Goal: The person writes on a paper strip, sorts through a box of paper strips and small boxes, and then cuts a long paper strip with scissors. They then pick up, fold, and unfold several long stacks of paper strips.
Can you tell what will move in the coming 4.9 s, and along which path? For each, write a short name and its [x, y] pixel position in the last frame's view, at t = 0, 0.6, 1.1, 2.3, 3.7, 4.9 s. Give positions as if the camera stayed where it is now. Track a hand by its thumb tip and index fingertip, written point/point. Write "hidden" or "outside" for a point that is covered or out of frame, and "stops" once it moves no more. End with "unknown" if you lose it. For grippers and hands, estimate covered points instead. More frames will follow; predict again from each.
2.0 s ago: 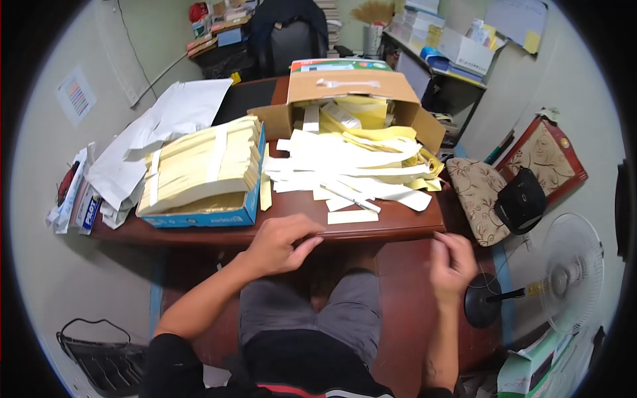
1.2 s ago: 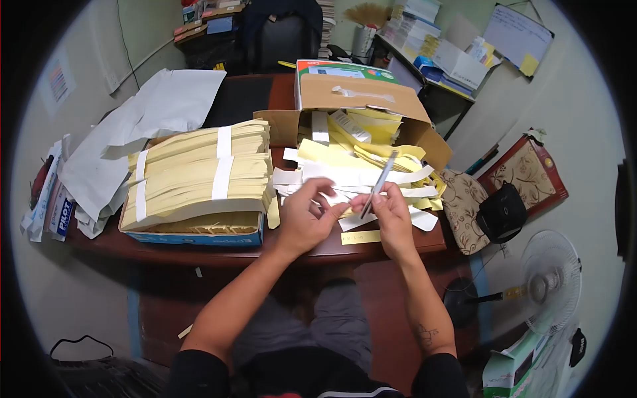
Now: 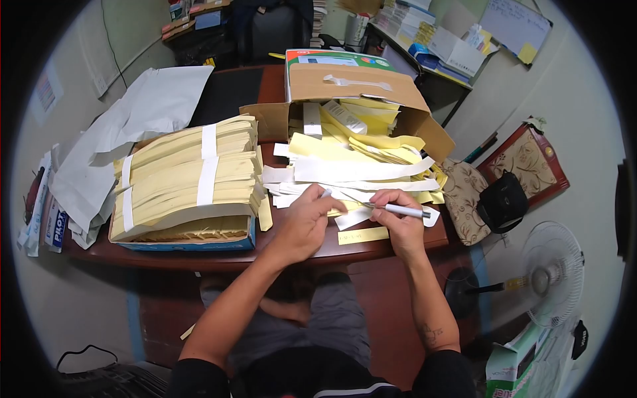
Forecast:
white pen cap: [326, 194] [334, 215] [335, 217] [325, 202] [325, 200] [334, 215]
left hand: [325, 212]/[341, 206] [344, 248]/[349, 232] [346, 245]/[347, 233] [334, 236]/[335, 224] [336, 235]/[334, 226] [343, 245]/[347, 235]
right hand: [376, 209]/[377, 203] [370, 228]/[372, 229] stops

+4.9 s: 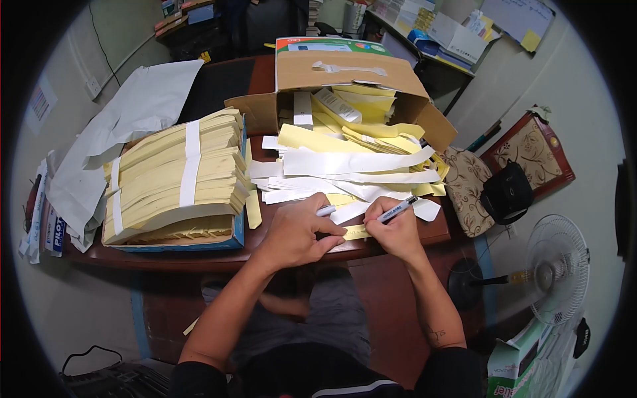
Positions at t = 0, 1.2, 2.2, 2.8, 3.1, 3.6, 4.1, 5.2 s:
white marker pen: [394, 211] [414, 203] [385, 319] [419, 303] [408, 287] [392, 242] [372, 190] [208, 109]
white pen cap: [325, 211] [325, 207] [351, 338] hidden hidden hidden hidden hidden
short yellow paper slip: [356, 232] [356, 232] [356, 232] [366, 256] [322, 305] hidden hidden hidden
left hand: [336, 242]/[340, 232] [339, 248]/[341, 237] [354, 362]/[323, 360] [342, 263]/[347, 255] [277, 307]/[275, 304] [60, 251]/[60, 253] [61, 238]/[56, 231] [205, 280]/[205, 269]
right hand: [367, 222]/[371, 224] [386, 204]/[391, 207] [365, 347]/[362, 341] [430, 301]/[420, 299] [421, 286]/[402, 281] [375, 240]/[370, 225] [353, 198]/[358, 176] [225, 114]/[222, 107]

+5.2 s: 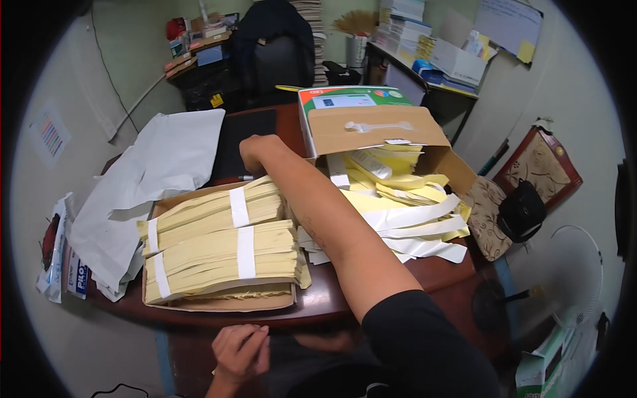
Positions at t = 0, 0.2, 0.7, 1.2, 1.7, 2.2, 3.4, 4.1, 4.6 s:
stack of long white-faced paper strips: hidden hidden hidden hidden hidden [379, 247] [393, 282] [390, 277] [382, 280]
loose pile of white and yellow paper strips: [403, 219] [403, 219] [392, 227] [404, 219] [400, 228] [396, 233] stops
left hand: [263, 338]/[265, 330] [277, 340]/[280, 334] [374, 256]/[379, 229] [366, 220]/[372, 207] [358, 214]/[357, 204] [352, 256]/[354, 239] [343, 301]/[351, 279] [368, 294]/[362, 270] [358, 297]/[355, 282]
right hand: [259, 173]/[254, 165] [251, 141]/[252, 136] [415, 253]/[417, 220] [435, 212]/[436, 208] [407, 244]/[400, 227] [410, 243]/[401, 230] [444, 271]/[438, 264] [435, 270]/[427, 263] [413, 290]/[411, 267]

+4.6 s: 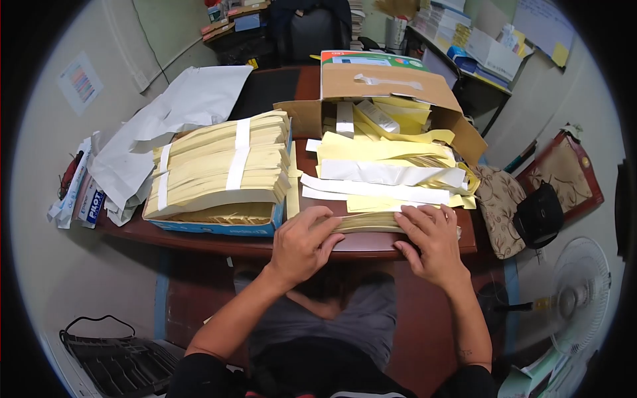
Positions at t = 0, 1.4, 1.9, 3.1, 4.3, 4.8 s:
stack of long white-faced paper strips: [368, 224] [374, 225] [336, 207] [319, 199] stops
loose pile of white and yellow paper strips: [386, 174] [386, 174] [386, 174] [386, 174] [382, 188] [380, 178]
left hand: [340, 237]/[338, 217] [341, 233]/[345, 218] [347, 215]/[352, 227] [327, 201]/[342, 200] [328, 186]/[340, 184] [322, 185]/[338, 181]
right hand: [402, 245]/[401, 216] [415, 231]/[407, 218] [434, 160]/[430, 142] [421, 156]/[426, 144] [385, 251]/[395, 223] [411, 195]/[404, 188]

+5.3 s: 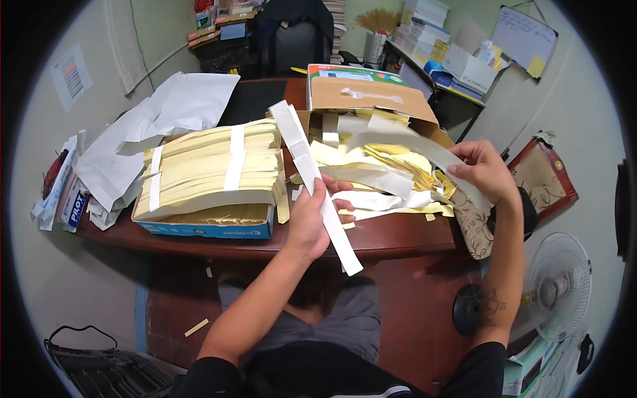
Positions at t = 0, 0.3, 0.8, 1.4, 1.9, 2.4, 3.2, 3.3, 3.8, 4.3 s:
stack of long white-faced paper strips: [317, 189] [339, 191] [362, 169] [380, 228] [376, 243] [358, 279] [315, 235] stops
bunch of narrow yellow paper strips: [406, 162] [406, 162] [406, 162] [406, 162] [406, 162] [406, 162] [403, 154] [406, 156] [427, 134] [431, 119]
left hand: [315, 180]/[329, 181] [333, 178]/[352, 180] [344, 195]/[318, 169] [371, 242]/[375, 225] [381, 252]/[390, 259] [359, 290]/[354, 310] [323, 211]/[326, 228] [320, 210]/[323, 228] [322, 211]/[326, 227] [327, 214]/[339, 219]
right hand: [449, 169]/[440, 160] [386, 196]/[377, 182] [388, 212]/[388, 200] [400, 235]/[396, 224] [411, 202]/[421, 154] [381, 245]/[377, 194] [413, 173]/[413, 165] [413, 170]/[414, 165] [419, 129]/[418, 130] [427, 119]/[423, 124]

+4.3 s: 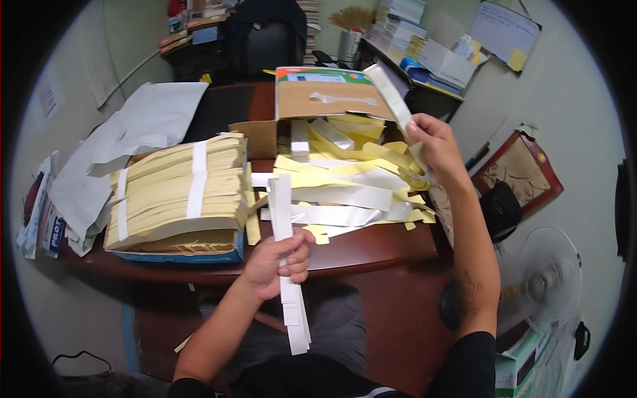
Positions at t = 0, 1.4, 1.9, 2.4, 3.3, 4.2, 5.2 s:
stack of long white-faced paper strips: [288, 264] [278, 259] [294, 261] [284, 259] [279, 274] [278, 260] [281, 257]
bunch of narrow yellow paper strips: [408, 124] [336, 92] stops
bunch of wide yellow and white paper strips: [338, 179] [343, 178] [332, 172] [356, 142] [371, 150] [355, 249] [374, 243]
left hand: [298, 235]/[310, 240] [293, 242]/[307, 243] [314, 250]/[308, 221] [300, 239]/[300, 216] [303, 263]/[291, 246] [308, 261]/[301, 248] [299, 260]/[296, 248]
right hand: [404, 123]/[400, 129] [378, 166]/[373, 161] [336, 182]/[337, 159] [358, 144]/[356, 141] [372, 153]/[373, 150] [356, 251]/[353, 241] [399, 242]/[404, 225]

